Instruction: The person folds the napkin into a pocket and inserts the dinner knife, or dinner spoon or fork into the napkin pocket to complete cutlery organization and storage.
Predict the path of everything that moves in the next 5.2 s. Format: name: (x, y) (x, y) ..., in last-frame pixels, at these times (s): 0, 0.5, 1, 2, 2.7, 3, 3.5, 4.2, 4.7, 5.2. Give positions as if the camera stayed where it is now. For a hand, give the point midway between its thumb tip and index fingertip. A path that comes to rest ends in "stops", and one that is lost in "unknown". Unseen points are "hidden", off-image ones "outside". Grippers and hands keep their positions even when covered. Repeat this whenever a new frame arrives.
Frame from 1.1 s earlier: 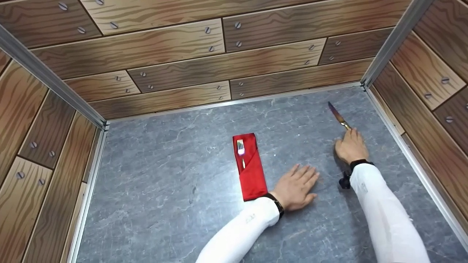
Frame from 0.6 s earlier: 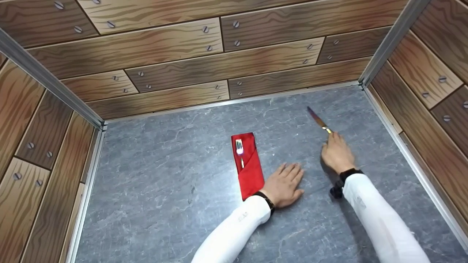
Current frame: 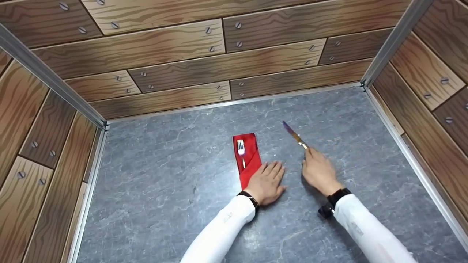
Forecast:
iridescent dinner knife: (303, 145) (296, 151) (296, 151) (294, 152) (284, 132) (275, 124) (255, 126) (249, 134) (250, 146) (252, 149)
right hand: (309, 157) (305, 161) (303, 156) (301, 157) (291, 138) (281, 131) (261, 132) (257, 143) (257, 153) (258, 154)

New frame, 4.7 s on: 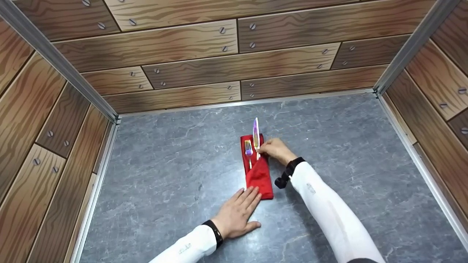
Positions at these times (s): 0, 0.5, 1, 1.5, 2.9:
iridescent dinner knife: (257, 147) (259, 150) (258, 150) (260, 151) (261, 157)

